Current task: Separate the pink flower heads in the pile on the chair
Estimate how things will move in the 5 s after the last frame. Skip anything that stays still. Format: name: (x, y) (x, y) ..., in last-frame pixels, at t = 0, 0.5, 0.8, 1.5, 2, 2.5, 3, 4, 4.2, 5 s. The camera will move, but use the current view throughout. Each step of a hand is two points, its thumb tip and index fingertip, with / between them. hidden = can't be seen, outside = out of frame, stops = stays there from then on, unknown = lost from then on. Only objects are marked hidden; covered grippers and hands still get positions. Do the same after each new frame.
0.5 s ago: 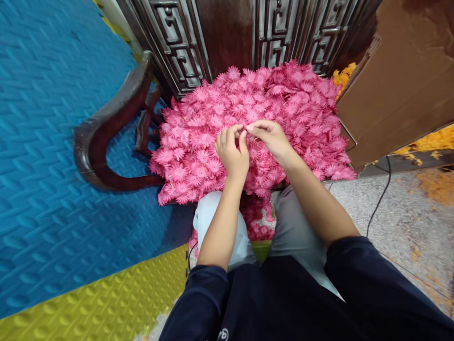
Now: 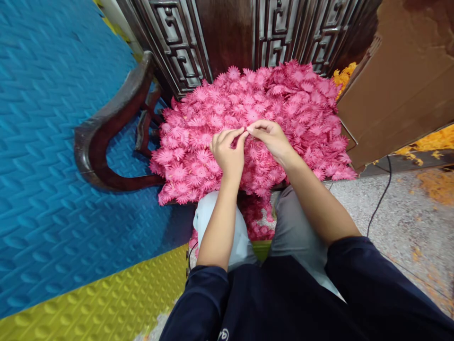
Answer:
pink flower head: (245, 130) (243, 131) (244, 130) (251, 127) (250, 128) (249, 128) (249, 127) (250, 125) (279, 110) hidden
pink flower head: (243, 132) (242, 133) (242, 132) (249, 130) (248, 131) (247, 131) (247, 129) (237, 127) (205, 121) hidden
left hand: (246, 133)/(245, 131) (239, 136)/(240, 135) (240, 136)/(240, 133) (248, 132)/(248, 133) (249, 134)/(247, 135) (251, 136)/(249, 132) (249, 134)/(248, 134) (232, 130)/(234, 136) (203, 129)/(209, 133) (246, 132)/(246, 133)
right hand: (244, 129)/(248, 131) (246, 127)/(249, 131) (247, 127)/(250, 130) (251, 118)/(255, 125) (248, 122)/(252, 129) (250, 122)/(253, 129) (249, 122)/(252, 130) (263, 123)/(261, 122) (283, 116)/(280, 115) (249, 131)/(247, 129)

